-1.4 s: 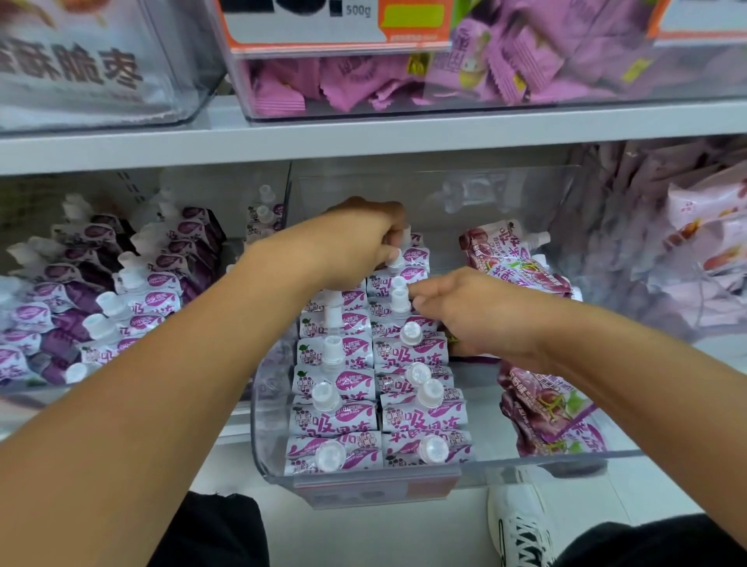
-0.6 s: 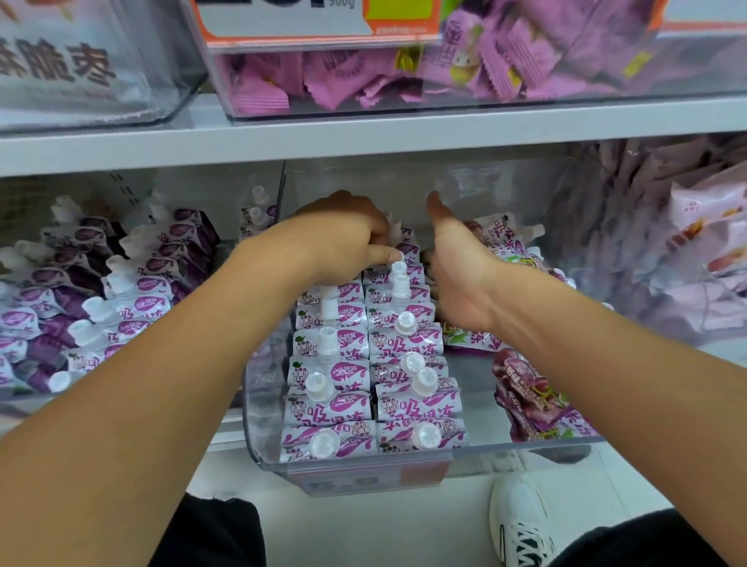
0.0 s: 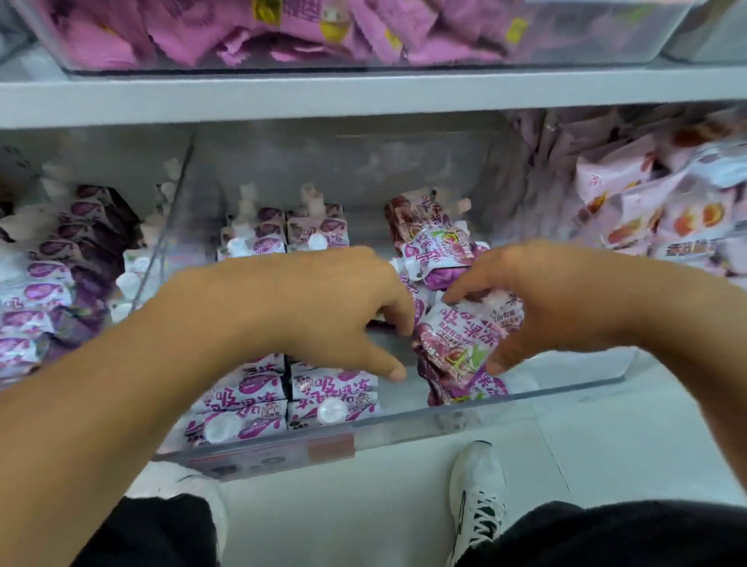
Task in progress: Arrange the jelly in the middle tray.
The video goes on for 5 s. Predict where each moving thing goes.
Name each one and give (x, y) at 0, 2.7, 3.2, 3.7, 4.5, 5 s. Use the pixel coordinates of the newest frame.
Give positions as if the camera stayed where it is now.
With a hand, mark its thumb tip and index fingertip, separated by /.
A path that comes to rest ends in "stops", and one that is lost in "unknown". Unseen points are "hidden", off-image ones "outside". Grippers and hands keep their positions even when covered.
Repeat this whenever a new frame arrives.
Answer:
purple and white jelly pouch: (465, 337) (424, 398) stops
purple and white jelly pouch: (467, 388) (493, 304) (423, 364) (423, 369) (422, 359) (417, 358)
purple and white jelly pouch: (504, 311) hidden hidden hidden (488, 330) (405, 328)
left hand: (413, 379)/(408, 341) (416, 376)/(411, 347) (411, 375)/(391, 351) (404, 369)/(390, 364) (431, 379)/(424, 353) (427, 313)/(371, 283)
right hand: (481, 378)/(434, 299) (481, 278)/(504, 263) (433, 375)/(400, 365) (469, 379)/(419, 352) (482, 336)/(481, 273) (417, 311)/(409, 290)

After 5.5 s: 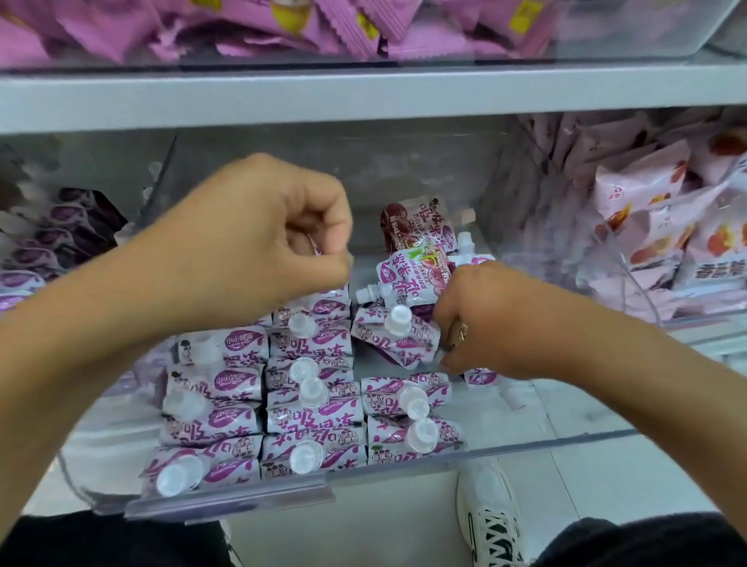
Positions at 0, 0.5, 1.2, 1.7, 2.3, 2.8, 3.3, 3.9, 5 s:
purple and white jelly pouch: (405, 394) (405, 394) (418, 391) (442, 404) (406, 396) (411, 399) stops
purple and white jelly pouch: (397, 337) (393, 307) (377, 294) (383, 294) (388, 301) (410, 347) (401, 362) stops
purple and white jelly pouch: (410, 339) (410, 339) (449, 331) (450, 338) (450, 338) (473, 332) (402, 327) (397, 324) (392, 327)
purple and white jelly pouch: (414, 276) (414, 276) (414, 276) (414, 276) (414, 276) (414, 276) (403, 278) (394, 280) (390, 290)
purple and white jelly pouch: (470, 260) (470, 260) (470, 260) (470, 260) (470, 260) (470, 260) hidden hidden (384, 254)
left hand: (343, 270)/(340, 260) (390, 295)/(357, 296) (374, 287)/(345, 289) (384, 282)/(359, 282) (388, 284)/(362, 286) (409, 338)/(382, 338) (388, 319)/(379, 314) (405, 326)/(385, 328) (373, 291)/(375, 251)
right hand: (438, 364)/(457, 349) (439, 345)/(428, 325) (470, 282)/(453, 291) (459, 313)/(467, 287) (426, 390)/(431, 397) (478, 311)/(502, 311) (406, 322)/(402, 319) (400, 292)/(374, 260) (428, 265)/(437, 264)

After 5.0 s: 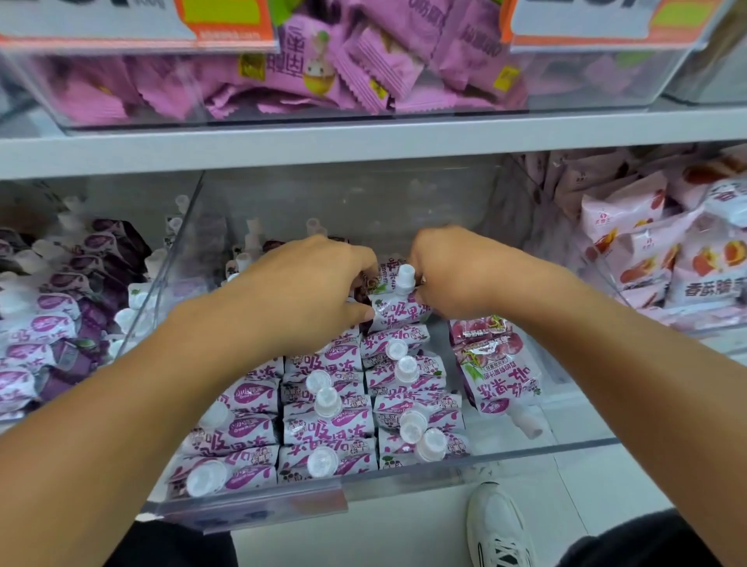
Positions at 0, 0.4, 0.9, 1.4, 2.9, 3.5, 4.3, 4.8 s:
purple and white jelly pouch: (391, 276) (405, 272) (406, 275) (406, 278) (391, 294) stops
purple and white jelly pouch: hidden hidden hidden hidden (380, 266) (398, 262) (396, 269) (397, 274)
purple and white jelly pouch: (479, 327) (479, 327) (479, 327) (479, 327) (479, 327) (479, 327) (475, 323) (422, 236)
left hand: (381, 310)/(383, 273) (398, 309)/(392, 310) (402, 309)/(385, 311) (407, 299)/(379, 311) (368, 273)/(361, 232) (361, 260)/(372, 264) (389, 249)/(386, 257) (371, 259)/(378, 254)
right hand: (432, 286)/(440, 285) (440, 293)/(417, 290) (428, 276)/(434, 274) (424, 267)/(415, 264) (405, 263)/(373, 252) (426, 267)/(415, 275) (452, 358)/(449, 307) (444, 235)/(426, 210)

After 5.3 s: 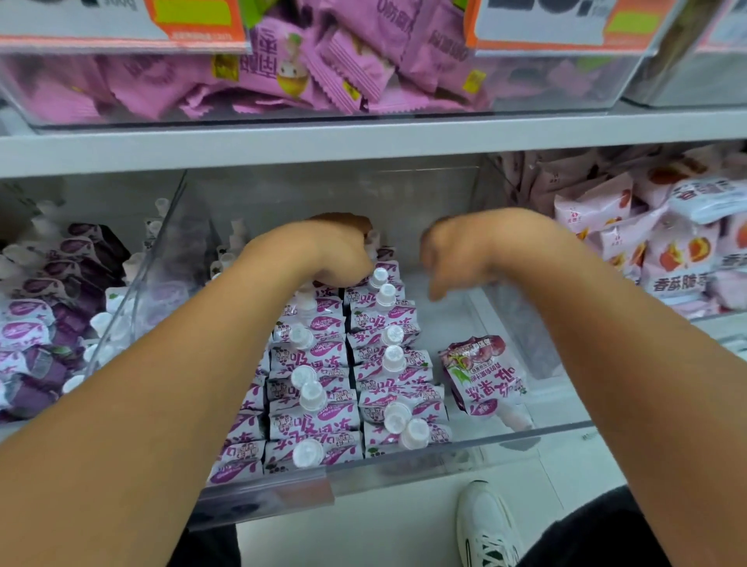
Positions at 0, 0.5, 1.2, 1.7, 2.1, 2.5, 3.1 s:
purple and white jelly pouch: (483, 374) (450, 313) (399, 234) (399, 235) (386, 238) (381, 243) (376, 247)
left hand: (365, 253)/(365, 260) (378, 245)/(368, 250) (359, 247)/(357, 256) (363, 247)/(361, 252) (377, 257)/(365, 259) (350, 266)/(365, 251) (366, 269)/(366, 224)
right hand: (427, 290)/(440, 285) (463, 314)/(454, 295) (404, 232)/(396, 215) (389, 215)/(405, 232) (385, 240)/(389, 245) (389, 230)/(388, 226) (387, 229)/(386, 236)

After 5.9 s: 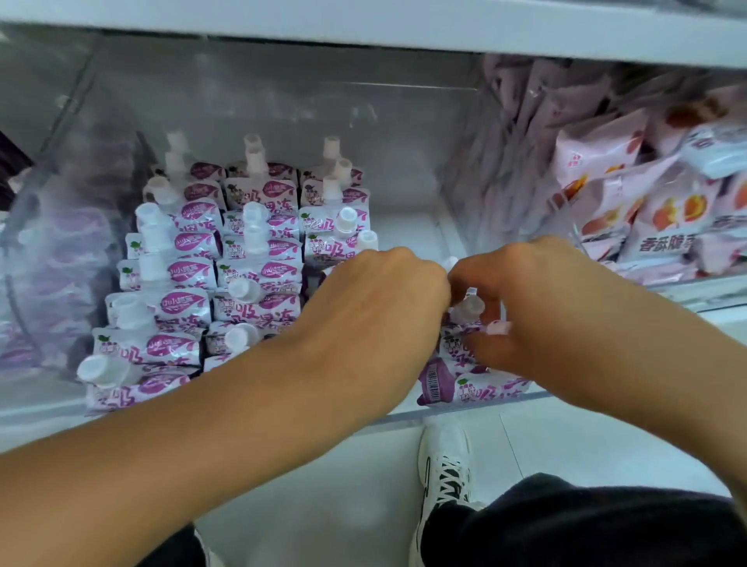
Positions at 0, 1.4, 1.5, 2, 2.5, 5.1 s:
purple and white jelly pouch: (469, 351) (486, 356) stops
purple and white jelly pouch: (465, 321) (457, 319) (459, 320) (471, 329) (469, 320) (491, 329)
purple and white jelly pouch: hidden (381, 301) (383, 303) (399, 305) (405, 306) (466, 295)
purple and white jelly pouch: (348, 275) (348, 275) (348, 275) (348, 275) (418, 267) (460, 265)
left hand: (413, 309)/(427, 315) (365, 306)/(362, 235) (370, 308)/(341, 233) (382, 313)/(363, 246) (398, 333)/(394, 246) unknown
right hand: (456, 327)/(431, 303) (468, 300)/(468, 301) (468, 314)/(457, 292) (469, 291)/(468, 311) (481, 312)/(460, 307) (500, 392)/(435, 282)

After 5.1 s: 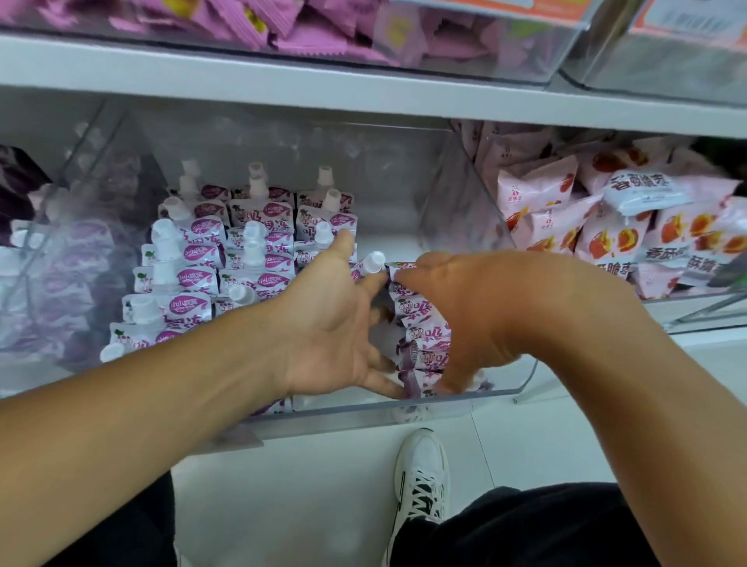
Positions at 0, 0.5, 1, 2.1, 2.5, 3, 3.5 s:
purple and white jelly pouch: (406, 281) (408, 277) (419, 281) (420, 280) (426, 279) (423, 282) (417, 280)
right hand: (439, 393)/(393, 297) (396, 279)/(419, 281) (391, 250)/(405, 277) (430, 391)/(454, 372) (439, 367)/(435, 371) (470, 369)/(477, 380) (401, 289)/(426, 273)

